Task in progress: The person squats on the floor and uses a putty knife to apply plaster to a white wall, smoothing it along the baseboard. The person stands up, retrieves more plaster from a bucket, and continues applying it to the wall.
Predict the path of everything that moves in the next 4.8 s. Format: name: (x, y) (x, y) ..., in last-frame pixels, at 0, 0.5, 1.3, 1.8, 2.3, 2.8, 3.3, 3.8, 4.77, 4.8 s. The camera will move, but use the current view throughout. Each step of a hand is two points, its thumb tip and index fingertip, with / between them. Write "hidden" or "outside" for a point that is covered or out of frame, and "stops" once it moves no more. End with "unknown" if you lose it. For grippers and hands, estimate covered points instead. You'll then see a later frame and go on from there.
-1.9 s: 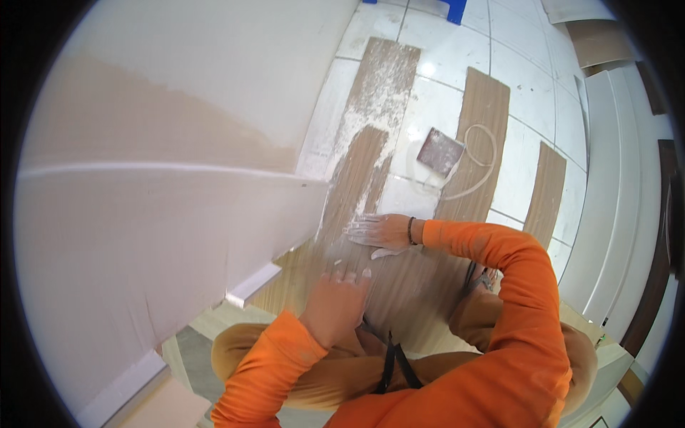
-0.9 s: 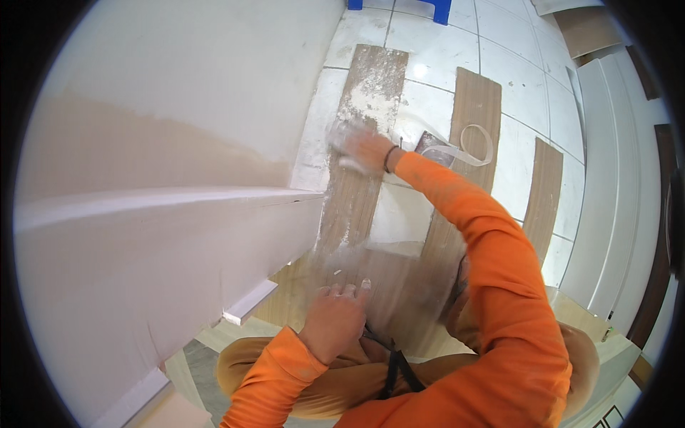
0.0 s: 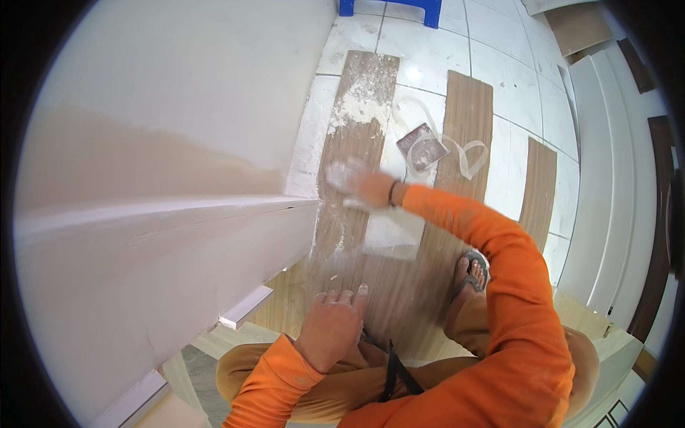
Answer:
white mesh joint tape strip: (455, 150) (456, 143) (463, 117) stops
square brown sandpaper piece: (422, 148) (425, 130) (434, 97) (444, 92) stops
left hand: (357, 317)/(360, 288) (349, 315)/(349, 285) (349, 365)/(339, 338) (348, 212)/(357, 199) (404, 145)/(409, 140) (431, 142)/(428, 109) (346, 140)/(364, 111) (377, 168)/(402, 154) (470, 214)/(434, 156) (497, 235)/(479, 174)
right hand: (344, 201)/(331, 174) (348, 146)/(332, 127) (363, 162)/(347, 138) (341, 173)/(329, 150) (413, 134)/(412, 125) (413, 138)/(390, 149) (400, 186)/(394, 167) (384, 198)/(363, 173) (388, 160)/(385, 125) (369, 165)/(364, 123)

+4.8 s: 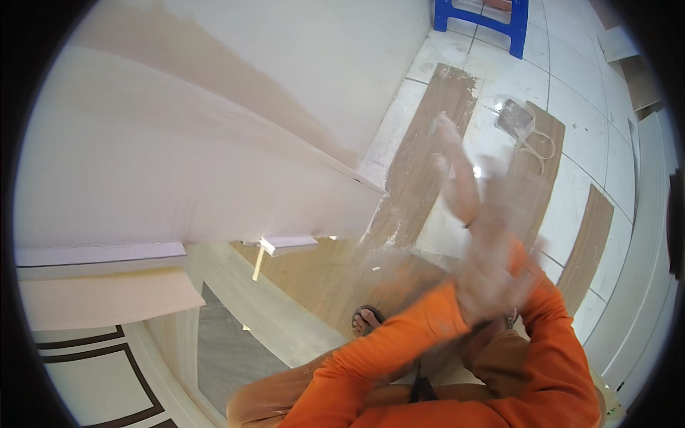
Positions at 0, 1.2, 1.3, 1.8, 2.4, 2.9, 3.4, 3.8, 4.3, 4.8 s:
left hand: (535, 239)/(525, 173) (347, 356)/(365, 328) (344, 357)/(362, 327) (356, 309)/(368, 271) (383, 342)/(398, 311) (546, 250)/(587, 168) unknown

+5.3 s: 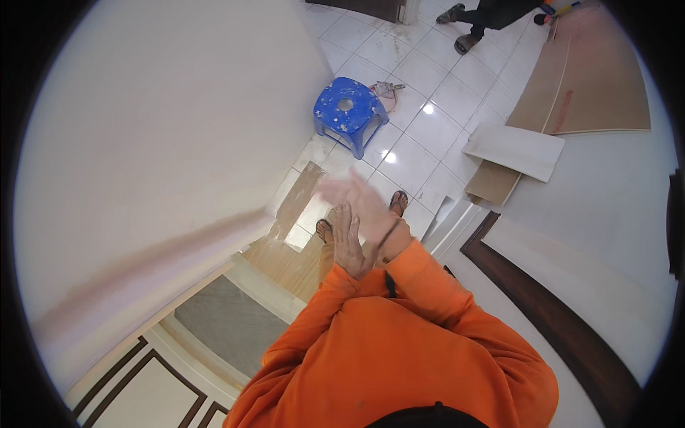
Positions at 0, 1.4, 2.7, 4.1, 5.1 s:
white mesh joint tape strip: (343, 213) (343, 213) (314, 196) (377, 222) (360, 184)
square brown sandpaper piece: (337, 198) (337, 198) (312, 204) hidden (306, 224)
small pink plaster bucket: (383, 98) (383, 98) (383, 98) (383, 98) (435, 149)
putty knife with dark handle: (392, 87) (392, 87) (392, 87) (392, 87) (449, 141)
wide plaster-covered scraper: hidden hidden hidden (385, 91) (443, 137)
left hand: (366, 226)/(353, 208) (331, 227)/(334, 230) (309, 254)/(309, 255) (322, 279)/(317, 280) (351, 226)/(355, 224)
right hand: (348, 176)/(328, 175) (431, 241)/(430, 240) (420, 240)/(419, 238) (403, 116)/(407, 117) (451, 168)/(454, 170)

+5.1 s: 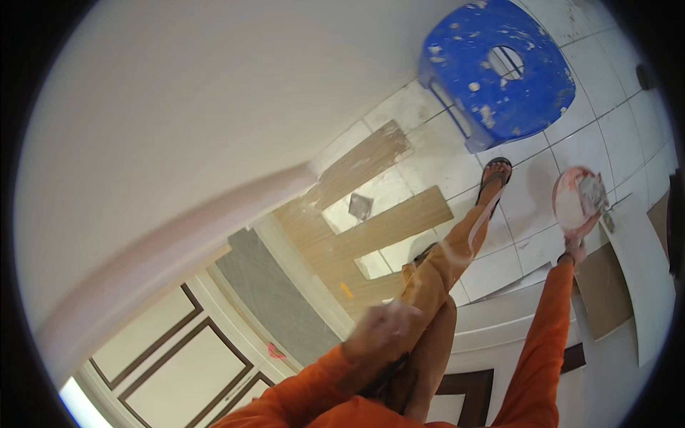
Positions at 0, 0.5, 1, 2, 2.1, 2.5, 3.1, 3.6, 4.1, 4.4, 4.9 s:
white mesh joint tape strip: (455, 259) (381, 323) (349, 308) (278, 268) (278, 270) (283, 263) (278, 261) (258, 266) (255, 274) stops
small pink plaster bucket: (577, 201) (443, 263) (378, 215) (370, 207) stops
putty knife with dark handle: (599, 205) (475, 251) (405, 199) (393, 175) (395, 175) (393, 186) (384, 190) (367, 195) (377, 197) (379, 206) (377, 211)
wide plaster-covered scraper: (592, 189) (464, 240) (386, 196) (356, 206) (356, 206) (356, 206) (356, 206) (366, 198) (375, 191) (388, 197) (388, 197)
left hand: (401, 316)/(409, 311) (318, 403)/(328, 395) (274, 343)/(282, 341) (261, 267)/(260, 261) (257, 276)/(254, 269) (237, 276)/(239, 270) (236, 269)/(236, 267) (228, 274)/(224, 268) (228, 276)/(228, 271) stops
right hand: (575, 231)/(576, 234) (468, 287)/(470, 281) (412, 235)/(417, 230) (409, 181)/(401, 153) (413, 182)/(406, 153) (407, 185)/(403, 178) (392, 189)/(387, 184) (379, 188)/(368, 186) (389, 201)/(382, 190) (388, 212)/(386, 205) (389, 218)/(385, 208)

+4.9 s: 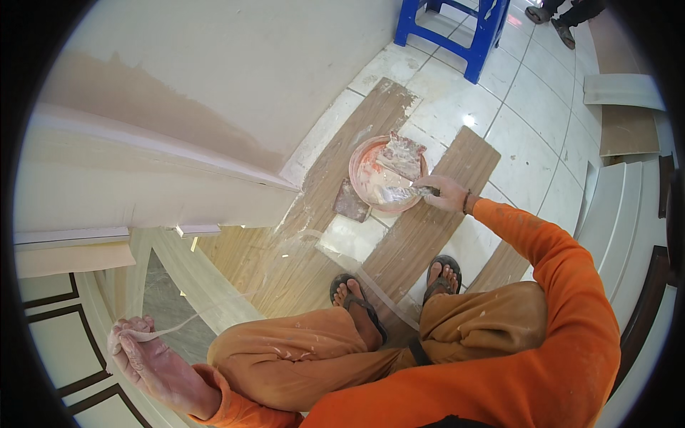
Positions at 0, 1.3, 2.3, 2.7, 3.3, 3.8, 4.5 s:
putty knife with dark handle: (407, 193) (411, 41) hidden hidden hidden hidden hidden
right hand: (427, 197)/(415, 185) (444, 60)/(429, 37) unknown

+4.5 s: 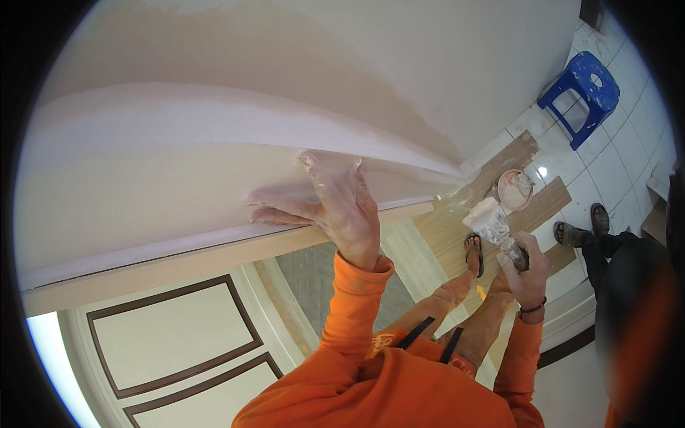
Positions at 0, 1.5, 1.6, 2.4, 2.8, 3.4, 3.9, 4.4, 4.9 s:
white mesh joint tape strip: (396, 169) (414, 170) (416, 168) (408, 162) (412, 169) (417, 178) (421, 182) (434, 183) (413, 181)
putty knife with dark handle: (499, 232) (486, 263) (487, 263) (487, 264) (483, 260) (478, 259) (474, 260) stops
left hand: (357, 162)/(301, 150) (355, 150)/(297, 137) (355, 149)/(297, 137) (282, 164)/(268, 133) (253, 163)/(259, 139) (258, 187)/(248, 126) (265, 191)/(298, 151) (306, 202)/(327, 158) (262, 207)/(248, 177)
right hand: (511, 260)/(516, 238) (498, 282)/(502, 264) (498, 282)/(502, 265) (498, 286)/(503, 269) (493, 282)/(500, 266) (488, 281)/(494, 265) (483, 281)/(489, 266) stops

